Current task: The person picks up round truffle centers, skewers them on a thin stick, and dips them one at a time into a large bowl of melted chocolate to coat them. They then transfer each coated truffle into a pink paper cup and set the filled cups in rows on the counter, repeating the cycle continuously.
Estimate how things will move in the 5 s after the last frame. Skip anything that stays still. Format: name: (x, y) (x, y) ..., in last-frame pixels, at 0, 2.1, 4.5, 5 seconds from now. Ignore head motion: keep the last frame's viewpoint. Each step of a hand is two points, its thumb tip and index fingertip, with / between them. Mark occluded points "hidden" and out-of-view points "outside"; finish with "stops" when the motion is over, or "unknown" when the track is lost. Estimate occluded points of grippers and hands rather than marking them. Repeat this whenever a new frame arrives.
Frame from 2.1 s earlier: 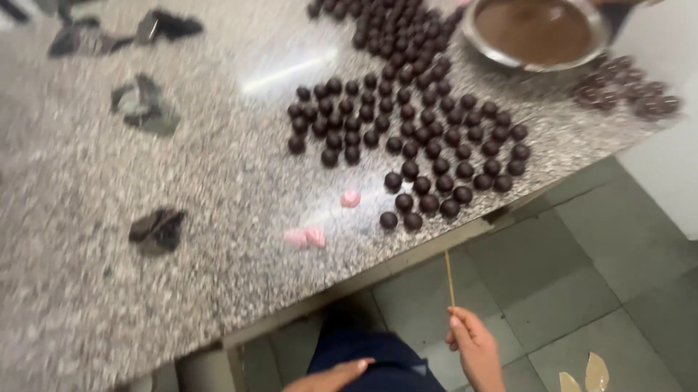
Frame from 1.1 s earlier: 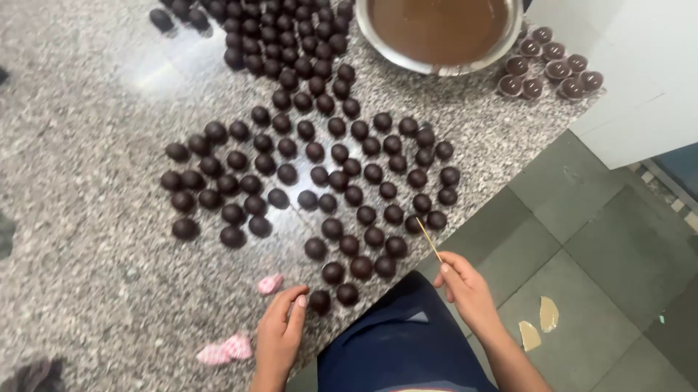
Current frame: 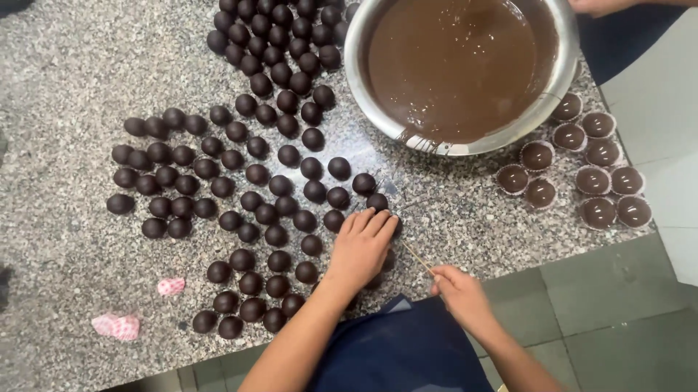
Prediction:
thin wooden skewer: (417, 257) (440, 124) hidden hidden
round chocolate truffle: (392, 225) (429, 115) hidden hidden
pink paper cup: (105, 324) (105, 324) (105, 324) (90, 365)
right hand: (437, 277)/(429, 274) (458, 134)/(457, 132) unknown

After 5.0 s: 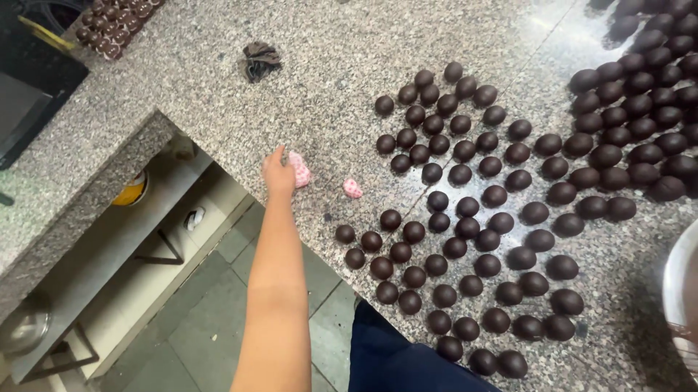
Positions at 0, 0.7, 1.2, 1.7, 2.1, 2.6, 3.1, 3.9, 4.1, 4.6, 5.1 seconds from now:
thin wooden skewer: hidden outside outside outside outside outside outside outside outside (512, 381) (472, 355)
round chocolate truffle: hidden outside outside outside outside outside outside outside (626, 377) (493, 338) (453, 316)
pink paper cup: (291, 160) (295, 123) (394, 215) (466, 292) (511, 324) (531, 347) (530, 352) (526, 352) (521, 349) (487, 338) (446, 310)
left hand: (288, 163)/(282, 148) (288, 127)/(283, 129) (395, 214)/(399, 212) (461, 286)/(474, 275) (505, 315)/(519, 312) (525, 331)/(538, 336) (527, 334)/(538, 342) (522, 333)/(536, 344) (517, 321)/(533, 341) (483, 302)/(506, 331) (433, 283)/(459, 301)

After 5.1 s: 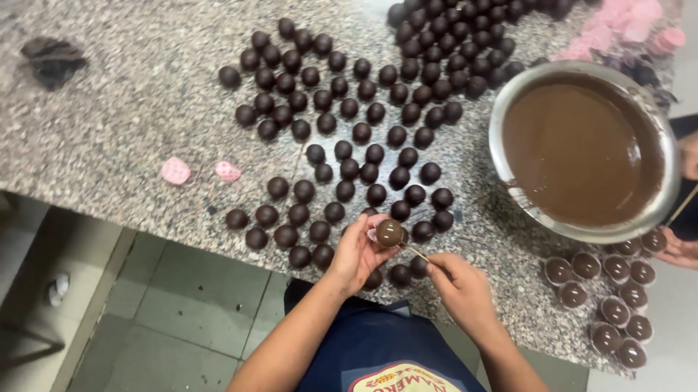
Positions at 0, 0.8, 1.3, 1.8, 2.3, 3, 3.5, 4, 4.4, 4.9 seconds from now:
thin wooden skewer: (418, 254) (254, 210) (88, 229) outside outside outside outside outside outside outside
round chocolate truffle: (388, 232) (225, 202) (73, 239) outside outside outside outside outside outside outside
pink paper cup: (381, 231) (223, 207) (73, 240) outside outside outside outside outside outside outside
left hand: (359, 215)/(387, 219) (199, 214)/(211, 194) (43, 257)/(54, 234) outside outside outside outside outside outside outside
right hand: (429, 268)/(428, 260) (264, 220)/(267, 211) (98, 227)/(100, 220) outside outside outside outside outside outside outside

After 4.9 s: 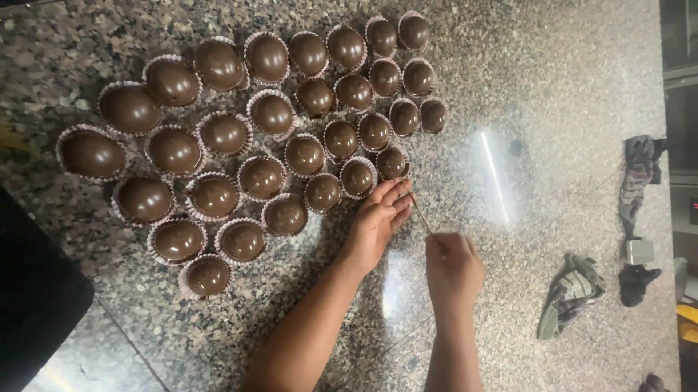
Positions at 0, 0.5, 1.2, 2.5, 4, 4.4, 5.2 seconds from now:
thin wooden skewer: (421, 216) outside outside outside outside outside outside
left hand: (389, 208)/(400, 179) (445, 243)/(445, 205) outside outside outside outside outside
right hand: (432, 240)/(437, 241) outside outside outside outside outside outside

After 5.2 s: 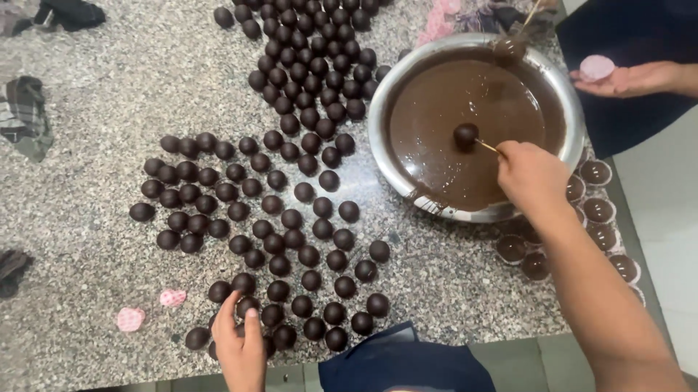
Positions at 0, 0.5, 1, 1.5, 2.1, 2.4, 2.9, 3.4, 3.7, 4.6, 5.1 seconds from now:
thin wooden skewer: (489, 147) (492, 139) (491, 139) (486, 141) (486, 139) (485, 137) (489, 134) (485, 127) (486, 128) (471, 128) hidden
round chocolate truffle: (466, 135) (476, 131) (473, 130) (466, 132) (463, 131) (464, 128) (461, 127) (458, 112) (460, 108) (444, 110) (477, 114)
left hand: (253, 312)/(237, 293) (245, 320)/(229, 305) (247, 321)/(233, 307) (242, 325)/(230, 310) (248, 325)/(238, 310) (252, 324)/(241, 310) (255, 323)/(245, 309) (256, 325)/(246, 312) (259, 326)/(247, 312) (252, 334)/(239, 322) (173, 360)/(169, 353)
right hand: (503, 155)/(500, 151) (507, 148)/(505, 145) (505, 146)/(509, 147) (499, 147)/(501, 147) (501, 144)/(501, 143) (501, 141)/(502, 141) (501, 141)/(505, 138) (495, 139)/(498, 136) (495, 139)/(498, 136) (482, 138)/(486, 133) unknown

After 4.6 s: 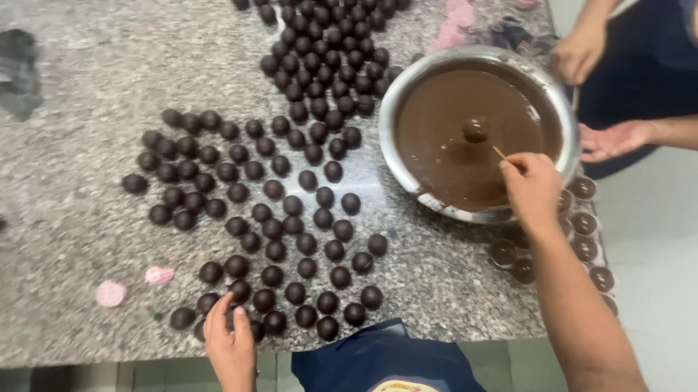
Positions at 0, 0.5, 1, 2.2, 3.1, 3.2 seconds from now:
thin wooden skewer: (498, 152) hidden hidden (519, 234) (522, 240) (516, 239)
round chocolate truffle: (476, 131) (506, 141) (537, 151) (495, 207) (499, 207) (494, 212)
pink paper cup: (111, 293) (111, 293) (152, 273) (106, 305) (100, 289) (96, 291)
left hand: (241, 309)/(230, 295) (151, 321)/(148, 313) (146, 277)/(153, 277) (82, 282)/(90, 291) (104, 279)/(111, 279) (107, 280)/(111, 279)

